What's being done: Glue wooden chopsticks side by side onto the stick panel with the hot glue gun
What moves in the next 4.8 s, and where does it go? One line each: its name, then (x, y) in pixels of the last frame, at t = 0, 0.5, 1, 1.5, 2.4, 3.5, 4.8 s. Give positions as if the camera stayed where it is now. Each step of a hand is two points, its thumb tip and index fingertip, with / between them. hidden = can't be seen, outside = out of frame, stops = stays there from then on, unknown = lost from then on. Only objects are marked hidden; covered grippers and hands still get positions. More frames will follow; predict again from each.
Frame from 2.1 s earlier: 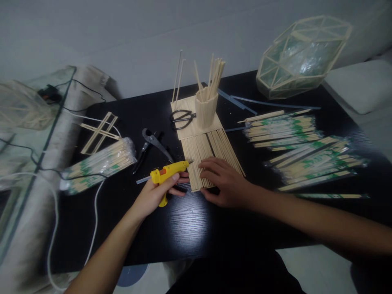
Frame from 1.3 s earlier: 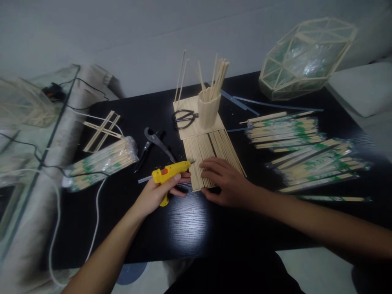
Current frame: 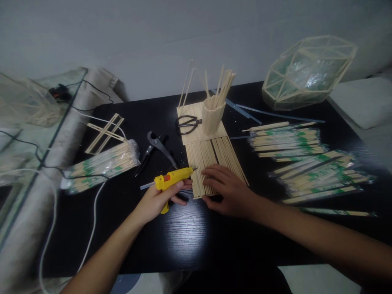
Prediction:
yellow hot glue gun: (171, 178) (171, 178) (171, 179) (171, 179) (171, 178) (171, 179) (164, 173)
left hand: (185, 182)/(191, 180) (184, 182)/(192, 181) (184, 182)/(191, 182) (185, 182)/(191, 181) (185, 182)/(191, 181) (185, 182)/(191, 181) (178, 177)/(178, 183)

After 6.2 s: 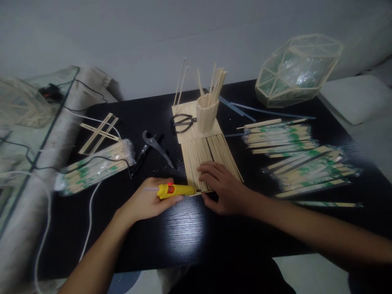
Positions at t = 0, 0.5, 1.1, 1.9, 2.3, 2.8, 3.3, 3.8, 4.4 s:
left hand: (182, 195)/(168, 199) (182, 196)/(168, 199) (181, 194)/(169, 198) (182, 190)/(169, 196) (182, 189)/(169, 195) (182, 187)/(168, 193) (182, 187)/(168, 192) (184, 193)/(170, 196) (185, 199)/(172, 199)
right hand: (204, 192)/(198, 184) (205, 192)/(198, 184) (205, 193)/(197, 184) (205, 193)/(196, 182) (205, 192)/(197, 181) (204, 191)/(196, 178) stops

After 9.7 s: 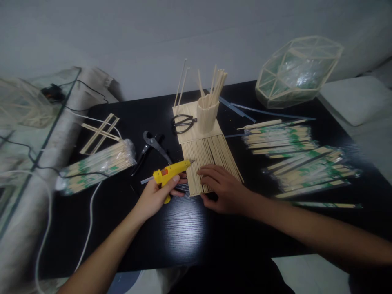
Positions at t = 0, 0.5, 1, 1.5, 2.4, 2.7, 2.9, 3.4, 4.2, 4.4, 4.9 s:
right hand: (203, 192)/(199, 188) (203, 192)/(200, 189) (203, 192)/(200, 189) (203, 191)/(199, 189) (202, 192)/(192, 177) (202, 193)/(191, 177) (200, 193)/(191, 176) (196, 198)/(189, 177) (202, 192)/(197, 184) stops

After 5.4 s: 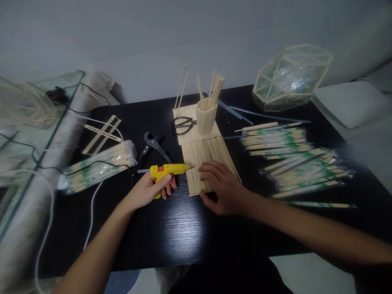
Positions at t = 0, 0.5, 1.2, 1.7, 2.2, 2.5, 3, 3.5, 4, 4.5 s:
yellow hot glue gun: (166, 171) (169, 173) (172, 182) (175, 188) (176, 188) (176, 189) (175, 186) (175, 184) (174, 182) (174, 179)
left hand: (174, 174)/(175, 185) (175, 178)/(176, 190) (177, 189)/(175, 197) (180, 193)/(173, 205) (180, 195)/(170, 204) (182, 194)/(170, 204) (181, 191)/(169, 202) (181, 189)/(169, 201) (180, 187)/(169, 199) (180, 185)/(170, 197)
right hand: (203, 192)/(198, 184) (206, 191)/(201, 178) (206, 191)/(202, 184) (207, 191)/(202, 184) (208, 191)/(202, 184) (208, 191)/(201, 185) (208, 191)/(201, 185) (207, 191)/(200, 182) (207, 191)/(197, 178) (208, 191)/(196, 174)

